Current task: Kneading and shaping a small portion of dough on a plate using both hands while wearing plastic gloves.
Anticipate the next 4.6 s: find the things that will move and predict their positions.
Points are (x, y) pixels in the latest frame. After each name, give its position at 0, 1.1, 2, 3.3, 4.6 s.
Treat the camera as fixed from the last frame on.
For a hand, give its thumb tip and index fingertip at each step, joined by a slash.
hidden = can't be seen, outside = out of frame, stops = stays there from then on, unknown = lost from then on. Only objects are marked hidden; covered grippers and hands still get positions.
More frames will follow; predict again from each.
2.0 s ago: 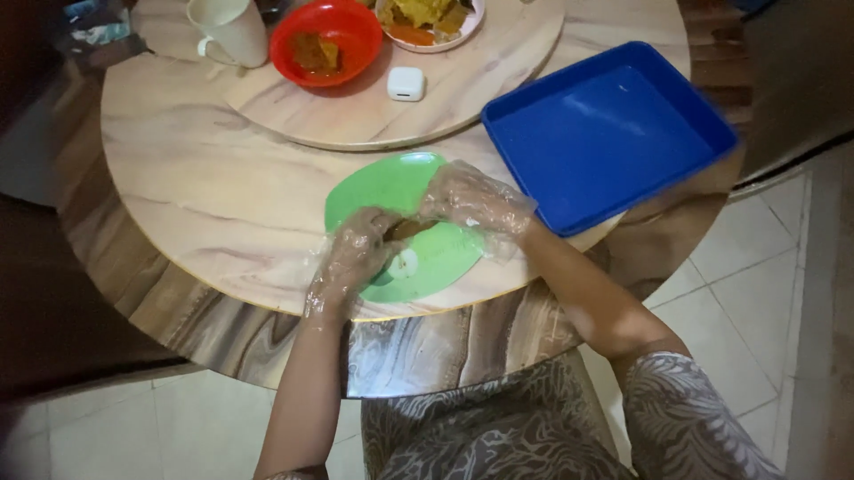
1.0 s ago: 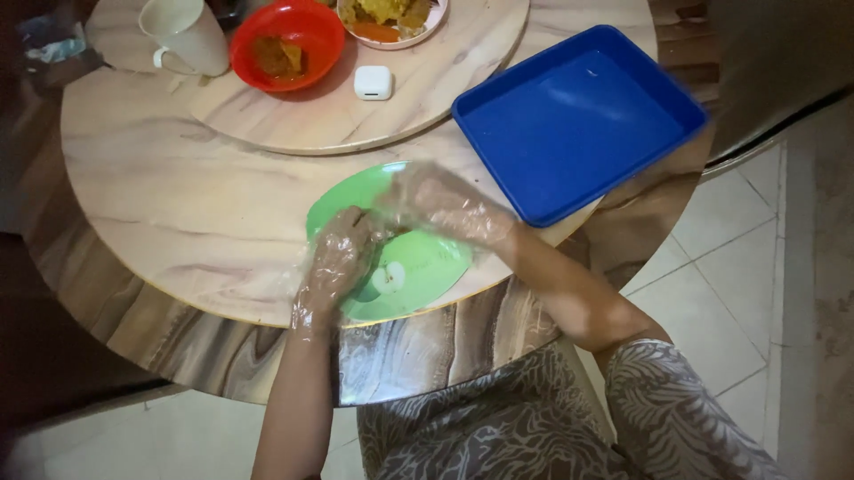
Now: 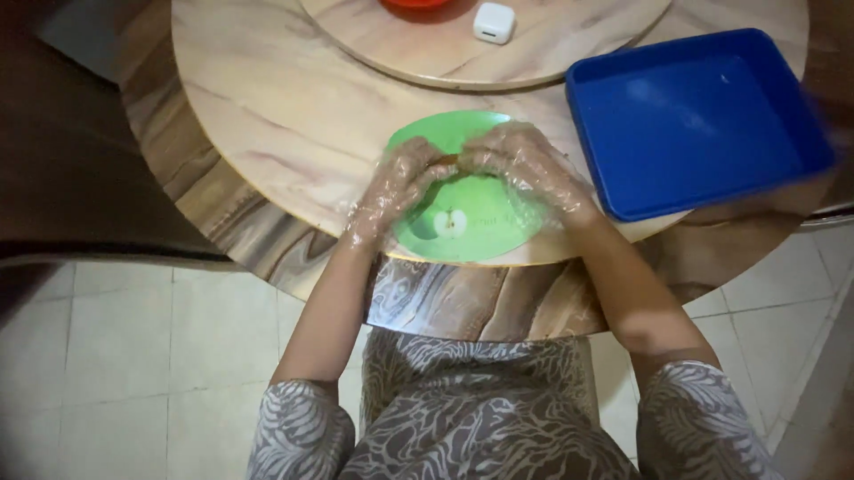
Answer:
small piece of brown dough: (451, 161) (464, 156) (455, 169) (458, 165) (464, 174)
left hand: (453, 171)/(447, 166) (453, 156)/(437, 163) (462, 158)/(452, 175) (450, 184)/(443, 169) (459, 195)/(457, 163)
right hand: (467, 158)/(461, 155) (469, 172)/(480, 156) (452, 177)/(451, 180) (470, 144)/(468, 151) (494, 185)/(476, 161)

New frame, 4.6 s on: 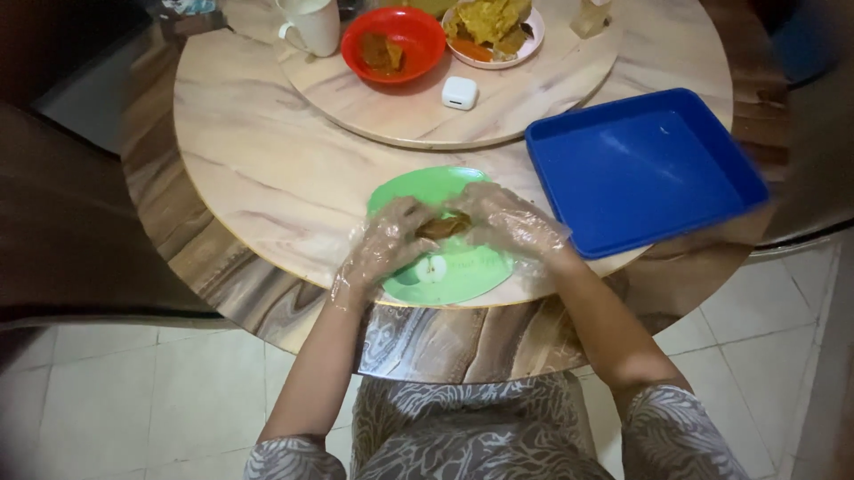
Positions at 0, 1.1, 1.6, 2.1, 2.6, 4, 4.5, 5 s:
small piece of brown dough: (442, 227) (422, 224) (431, 231) (429, 219) (432, 216) (430, 225) (439, 221) (440, 223)
left hand: (440, 245)/(436, 217) (421, 227)/(428, 229) (421, 240)/(420, 229) (444, 233)/(438, 220) (435, 228)/(433, 213) (430, 242)/(433, 216) (429, 247)/(427, 219) (428, 224)/(427, 219)
right hand: (468, 235)/(451, 215) (433, 220)/(432, 224) (445, 226)/(448, 226) (436, 232)/(437, 235) (436, 217)/(436, 220) (459, 221)/(449, 216) (467, 231)/(456, 198) (454, 222)/(454, 219)

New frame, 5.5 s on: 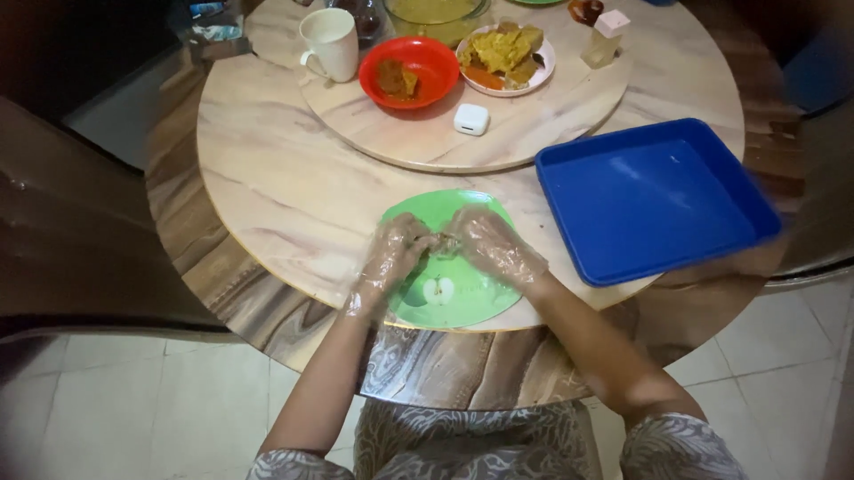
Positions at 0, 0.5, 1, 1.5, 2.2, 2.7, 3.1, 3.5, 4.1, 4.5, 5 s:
left hand: (438, 241)/(436, 239) (445, 251)/(441, 240) (437, 263)/(440, 235) (441, 258)/(435, 244) (441, 247)/(433, 244) (440, 255)/(437, 239) (431, 248)/(430, 241) (438, 253)/(432, 242) (440, 251)/(433, 241) (447, 245)/(431, 240) (441, 239)/(431, 236)
right hand: (451, 242)/(454, 246) (453, 250)/(458, 254) (454, 251)/(454, 247) (441, 259)/(446, 248) (449, 251)/(454, 238) (450, 242)/(451, 248) (452, 241)/(452, 242) (449, 242)/(449, 245) (463, 231)/(466, 237) (466, 229)/(465, 237) (455, 236)/(464, 248)

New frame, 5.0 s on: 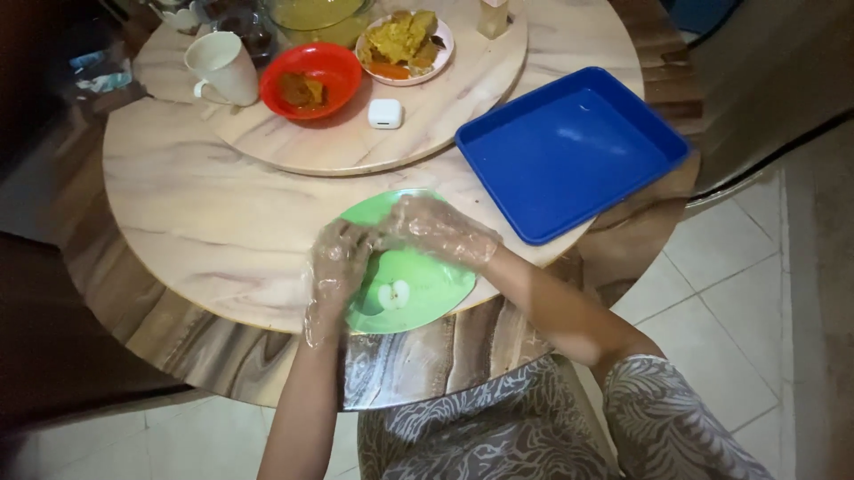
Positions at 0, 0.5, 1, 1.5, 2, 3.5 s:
small piece of brown dough: (379, 236) (380, 238) (392, 235) (380, 246) (393, 237) (398, 247)
left hand: (380, 238)/(371, 237) (387, 251)/(378, 241) (385, 241)/(374, 239) (384, 259)/(379, 245) (389, 243)/(387, 235) (388, 249)/(389, 244)
right hand: (387, 231)/(401, 241) (395, 231)/(400, 245) (411, 241)/(412, 238) (390, 247)/(391, 243) (394, 250)/(387, 236) (406, 231)/(410, 232)

